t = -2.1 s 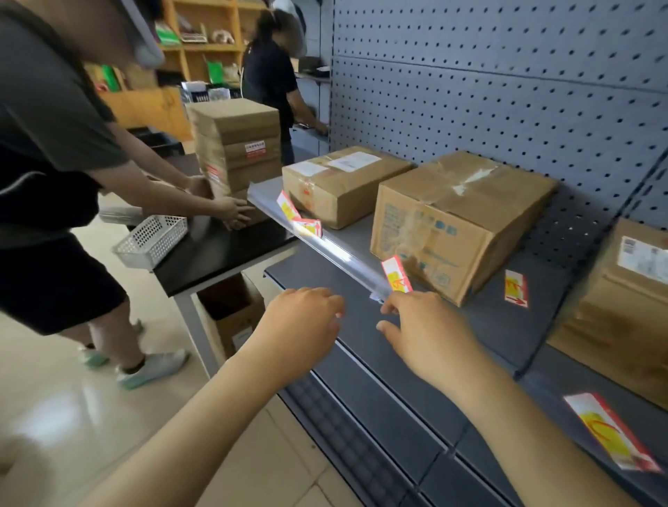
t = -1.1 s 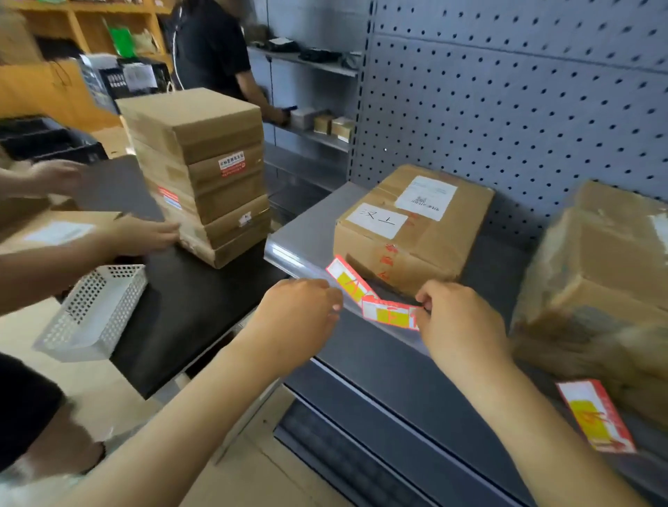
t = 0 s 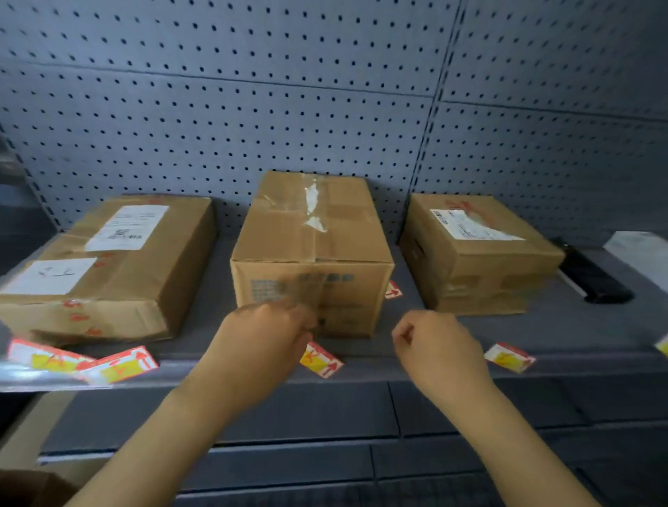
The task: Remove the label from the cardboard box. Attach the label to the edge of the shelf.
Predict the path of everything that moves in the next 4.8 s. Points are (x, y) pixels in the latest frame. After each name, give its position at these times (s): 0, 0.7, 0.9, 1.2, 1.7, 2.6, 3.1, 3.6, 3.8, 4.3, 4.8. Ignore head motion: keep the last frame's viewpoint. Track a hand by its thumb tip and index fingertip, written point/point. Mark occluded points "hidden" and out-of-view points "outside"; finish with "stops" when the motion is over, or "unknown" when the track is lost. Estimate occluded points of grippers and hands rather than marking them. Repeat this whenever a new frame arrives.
red and yellow label E: (391, 290) (384, 277) (396, 306) (396, 309) (408, 309) outside outside outside outside outside outside
left hand: (304, 341)/(300, 341) (303, 362)/(309, 349) (315, 354)/(316, 347) (321, 359)/(323, 353) (356, 334)/(352, 335) outside outside outside outside outside outside
right hand: (403, 331)/(390, 335) (390, 283)/(384, 292) (389, 299)/(395, 300) (390, 306)/(396, 301) (409, 300)/(412, 302) outside outside outside outside outside outside

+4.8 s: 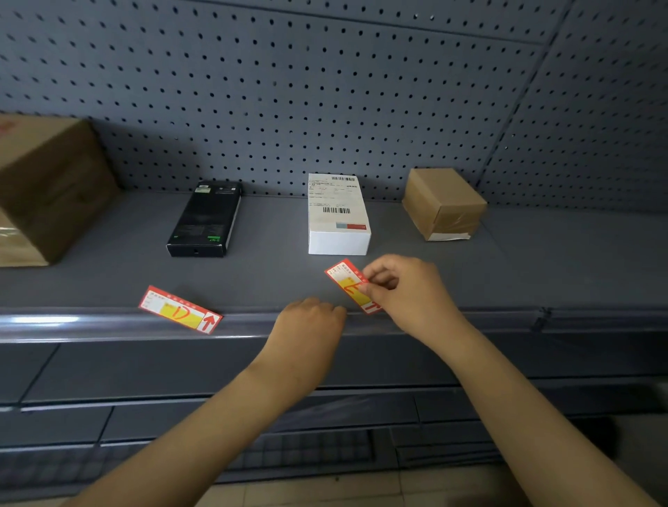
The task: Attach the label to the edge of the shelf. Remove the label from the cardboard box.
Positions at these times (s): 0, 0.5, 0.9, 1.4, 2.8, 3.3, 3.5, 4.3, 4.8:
red and yellow label E: (354, 286) (349, 290) (347, 308) hidden hidden hidden hidden hidden (330, 304)
left hand: (324, 325)/(335, 318) (330, 316)/(342, 298) (319, 319)/(336, 307) (234, 295)/(248, 278) unknown
right hand: (363, 286)/(361, 278) (354, 291)/(353, 282) (350, 304)/(347, 297) (287, 289)/(277, 258) outside outside outside outside outside

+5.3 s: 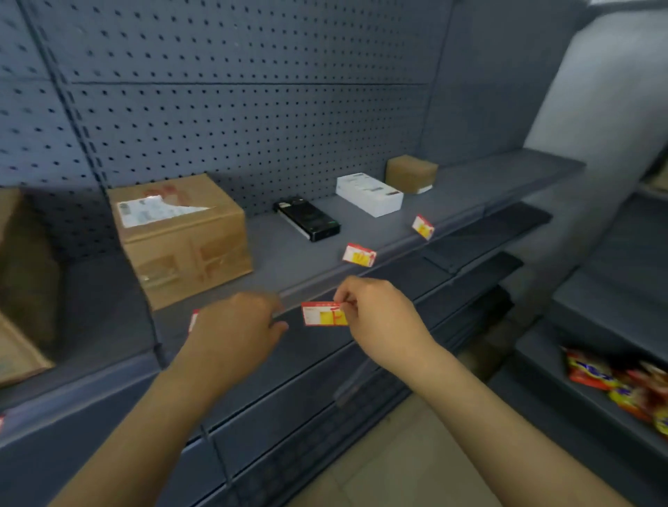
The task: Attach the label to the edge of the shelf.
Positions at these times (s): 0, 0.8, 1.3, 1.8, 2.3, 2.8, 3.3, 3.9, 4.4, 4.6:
red and yellow label F: (326, 314) (500, 233) (506, 211) (484, 197) (487, 199) (477, 208) (478, 209) (491, 203) (511, 199) (510, 200)
left hand: (289, 315)/(280, 308) (482, 227)/(478, 221) (484, 222)/(474, 216) (474, 243)/(472, 228) (468, 213)/(463, 212) (472, 215)/(468, 213) (477, 213)/(471, 212) (485, 209)/(477, 206) (505, 213)/(496, 211) (502, 218)/(494, 218)
right hand: (349, 304)/(339, 301) (513, 233)/(506, 230) (516, 210)/(510, 209) (490, 192)/(485, 194) (490, 192)/(486, 195) (480, 200)/(474, 202) (479, 202)/(471, 202) (499, 197)/(490, 196) (522, 205)/(513, 203) (524, 209)/(514, 204)

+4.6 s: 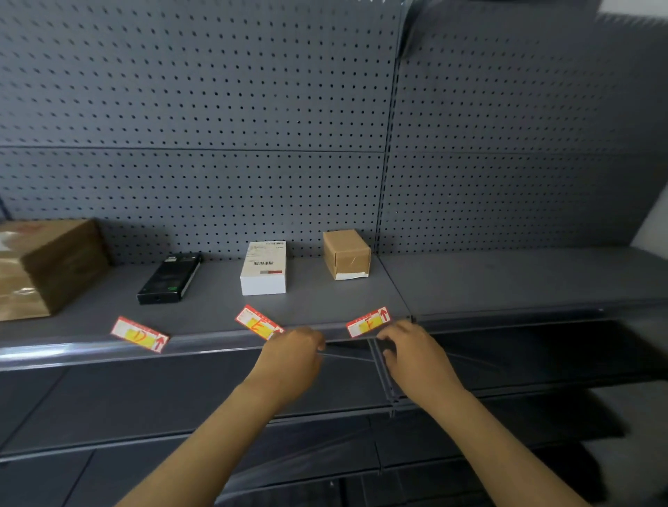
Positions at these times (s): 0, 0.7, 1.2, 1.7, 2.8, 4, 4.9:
red and yellow label E: (260, 324) (260, 324) (260, 324) (260, 324) (262, 330) (261, 339) (264, 339)
left hand: (317, 347)/(323, 343) (351, 322)/(351, 315) (346, 323)/(347, 321) (344, 326)/(346, 317) (237, 318)/(248, 314) (232, 333)/(242, 321) (105, 328)/(126, 312)
right hand: (385, 344)/(377, 331) (384, 304)/(382, 308) (389, 328)/(384, 329) (385, 333)/(381, 332) (271, 326)/(272, 322) (275, 333)/(266, 325) (144, 324)/(150, 319)

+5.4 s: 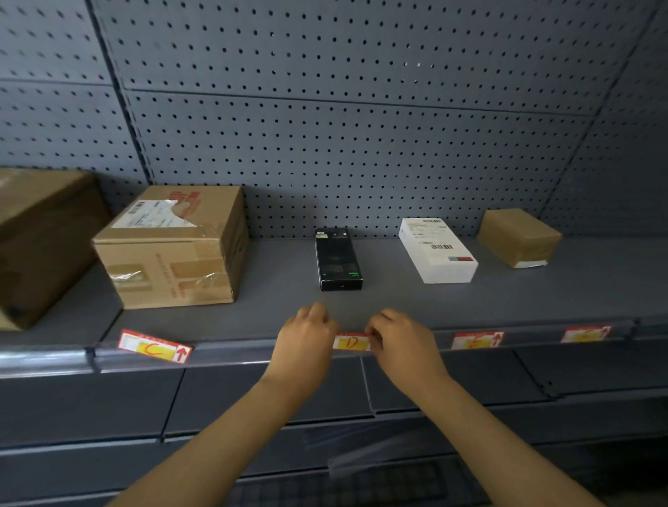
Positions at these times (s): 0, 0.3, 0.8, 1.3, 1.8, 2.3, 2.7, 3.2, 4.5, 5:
red and yellow label D: (352, 342) (352, 346) (351, 348) (331, 352) (331, 352) (331, 352) (331, 352) (331, 352) hidden hidden
red and yellow label C: (155, 347) (155, 347) (155, 347) (155, 347) (184, 348) (174, 346) (173, 354) (174, 359) (180, 358) (180, 358)
left hand: (318, 336)/(328, 331) (305, 385)/(323, 363) (304, 387)/(324, 367) (264, 379)/(285, 359) (127, 377)/(151, 348) (104, 349)/(129, 321) (87, 391)/(106, 373) (89, 407)/(111, 385) outside outside
right hand: (370, 332)/(366, 328) (375, 341)/(367, 340) (377, 362)/(371, 356) (342, 350)/(324, 340) (207, 351)/(202, 346) (177, 351)/(174, 343) (178, 349)/(171, 345) (193, 359)/(177, 360) outside outside

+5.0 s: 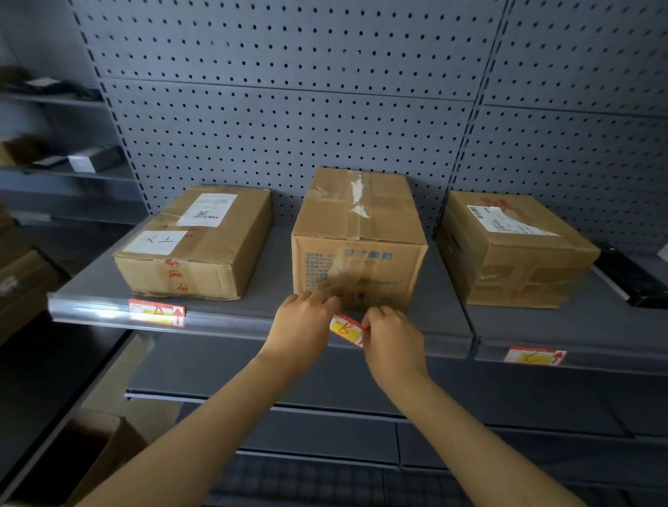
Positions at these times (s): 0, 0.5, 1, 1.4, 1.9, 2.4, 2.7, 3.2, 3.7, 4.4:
red and yellow label A: (158, 313) (158, 313) (158, 313) (158, 313) (180, 315) (181, 316) (183, 316) (180, 318) (193, 317) (203, 324)
left hand: (308, 341)/(326, 324) (305, 365)/(320, 351) (280, 367)/(295, 348) (186, 359)/(200, 339) (114, 307)/(133, 293) (122, 312)/(133, 302) (126, 314)/(137, 303) (124, 311)/(130, 298) (133, 327)/(132, 314) (151, 326)/(148, 316)
right hand: (366, 328)/(365, 321) (380, 335)/(367, 333) (361, 330)/(347, 322) (264, 326)/(255, 319) (170, 308)/(165, 299) (173, 310)/(168, 302) (178, 323)/(171, 310) (175, 334)/(167, 317) (190, 312)/(181, 306) (169, 331)/(187, 313)

